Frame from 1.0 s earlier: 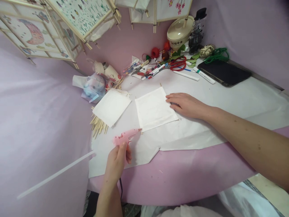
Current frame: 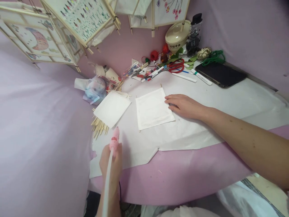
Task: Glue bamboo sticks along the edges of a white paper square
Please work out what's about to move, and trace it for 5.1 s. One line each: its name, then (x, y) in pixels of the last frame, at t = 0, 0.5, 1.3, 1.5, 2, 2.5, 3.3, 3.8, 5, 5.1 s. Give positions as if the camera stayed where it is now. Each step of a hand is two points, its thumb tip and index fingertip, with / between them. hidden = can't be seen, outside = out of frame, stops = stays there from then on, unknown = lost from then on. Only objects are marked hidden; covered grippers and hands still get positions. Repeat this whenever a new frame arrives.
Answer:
pink hot glue gun: (115, 143) (106, 149) stops
white paper square with bamboo stick frame: (154, 109) (154, 109) (152, 108) (152, 109) (153, 112) (149, 111) (147, 112) (145, 113) stops
right hand: (170, 107)/(164, 104) (169, 106)/(164, 103) (173, 104)/(165, 101) (173, 104)/(166, 101) (160, 145)/(151, 144) (159, 140)/(153, 128) (159, 138)/(154, 126) (159, 138)/(155, 127) (157, 146)/(149, 135) (157, 146)/(149, 134)

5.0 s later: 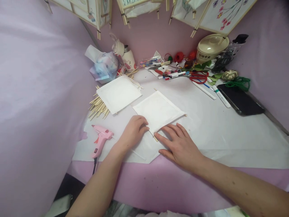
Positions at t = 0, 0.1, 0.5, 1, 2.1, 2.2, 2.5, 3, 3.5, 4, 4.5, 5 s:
left hand: (148, 127)/(149, 125) (148, 127)/(149, 125) (148, 127)/(149, 125) (148, 127)/(149, 125) (156, 134)/(149, 126) (156, 133)/(150, 126) (155, 131)/(150, 126) (154, 129)/(150, 126) stops
right hand: (161, 148)/(155, 135) (160, 148)/(155, 134) (160, 150)/(156, 138) (159, 150)/(154, 135) (156, 147)/(157, 131) (156, 146)/(157, 131) (157, 144)/(158, 128) (158, 142)/(159, 125) (158, 143)/(158, 124) (169, 135)/(168, 120) (174, 128)/(173, 115) (171, 126)/(172, 114)

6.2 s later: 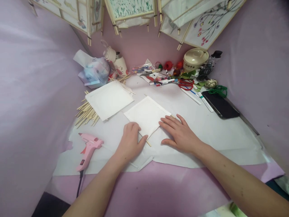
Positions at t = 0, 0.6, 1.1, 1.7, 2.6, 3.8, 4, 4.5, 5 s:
white paper square with bamboo stick frame: (148, 115) (147, 115) (148, 115) (146, 115) (146, 115) (161, 115) stops
left hand: (145, 135)/(142, 132) (145, 135)/(142, 132) (145, 135)/(142, 132) (146, 135)/(144, 128) (163, 151)/(158, 128) (161, 142)/(166, 133) (164, 144)/(166, 133) (166, 143)/(165, 134) (160, 140)/(161, 132)
right hand: (161, 142)/(159, 123) (158, 147)/(154, 126) (153, 154)/(149, 132) (165, 128)/(162, 117) (172, 114)/(168, 114) (179, 138)/(176, 127) (178, 138)/(175, 128) (167, 137)/(164, 129) (172, 131)/(172, 127)

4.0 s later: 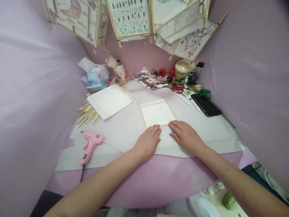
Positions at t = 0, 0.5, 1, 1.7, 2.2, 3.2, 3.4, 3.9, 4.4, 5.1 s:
left hand: (160, 138)/(161, 130) (161, 138)/(160, 130) (156, 135)/(157, 128) (150, 130)/(148, 117) (150, 131)/(147, 115) unknown
right hand: (171, 133)/(168, 125) (162, 133)/(159, 126) (166, 127)/(166, 124) (154, 120)/(156, 113) (145, 127)/(148, 111) (164, 123)/(164, 107) (166, 123)/(165, 106) (171, 120)/(169, 105) (171, 127)/(172, 121) (168, 124)/(170, 117)

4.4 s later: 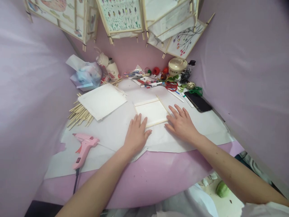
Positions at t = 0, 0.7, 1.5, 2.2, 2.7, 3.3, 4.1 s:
right hand: (167, 125)/(167, 118) (164, 121)/(165, 114) (153, 123)/(153, 112) (142, 117)/(138, 117) (145, 124)/(142, 125) (148, 119)/(145, 113) (147, 126)/(144, 107)

